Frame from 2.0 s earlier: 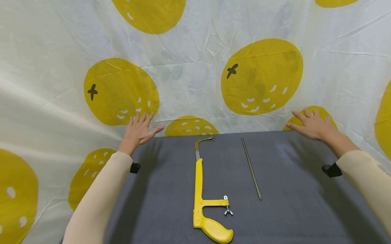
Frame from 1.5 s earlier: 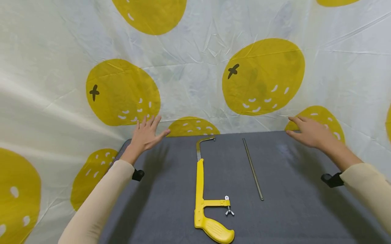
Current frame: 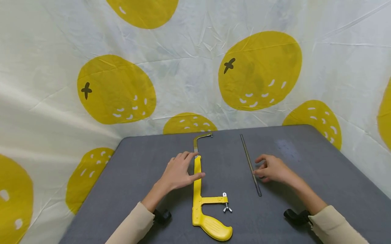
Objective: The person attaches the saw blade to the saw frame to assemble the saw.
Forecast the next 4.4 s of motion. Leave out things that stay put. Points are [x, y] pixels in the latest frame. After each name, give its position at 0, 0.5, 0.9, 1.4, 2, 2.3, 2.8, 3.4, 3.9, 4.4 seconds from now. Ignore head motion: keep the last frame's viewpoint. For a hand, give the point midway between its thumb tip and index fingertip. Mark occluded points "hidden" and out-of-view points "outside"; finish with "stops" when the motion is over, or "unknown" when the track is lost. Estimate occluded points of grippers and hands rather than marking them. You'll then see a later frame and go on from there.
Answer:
thin metal saw blade: [250, 165] [250, 165] [251, 165] [251, 165] [250, 163] [248, 162] [242, 160] [232, 160] [226, 161] [226, 162]
left hand: [205, 164] [214, 178] [220, 187] [222, 198] [219, 204] stops
right hand: [259, 169] [256, 174] [258, 175] [258, 178] [255, 175] [253, 174] [249, 175] [239, 175] [234, 176] [234, 176]

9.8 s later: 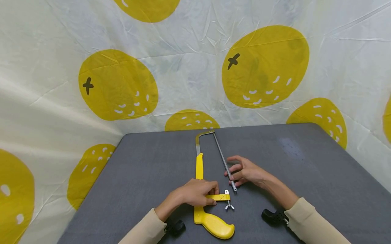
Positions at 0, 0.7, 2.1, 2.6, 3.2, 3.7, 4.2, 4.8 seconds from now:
right hand: [233, 169] [228, 171] [234, 186] [240, 205] [241, 211] [239, 213] stops

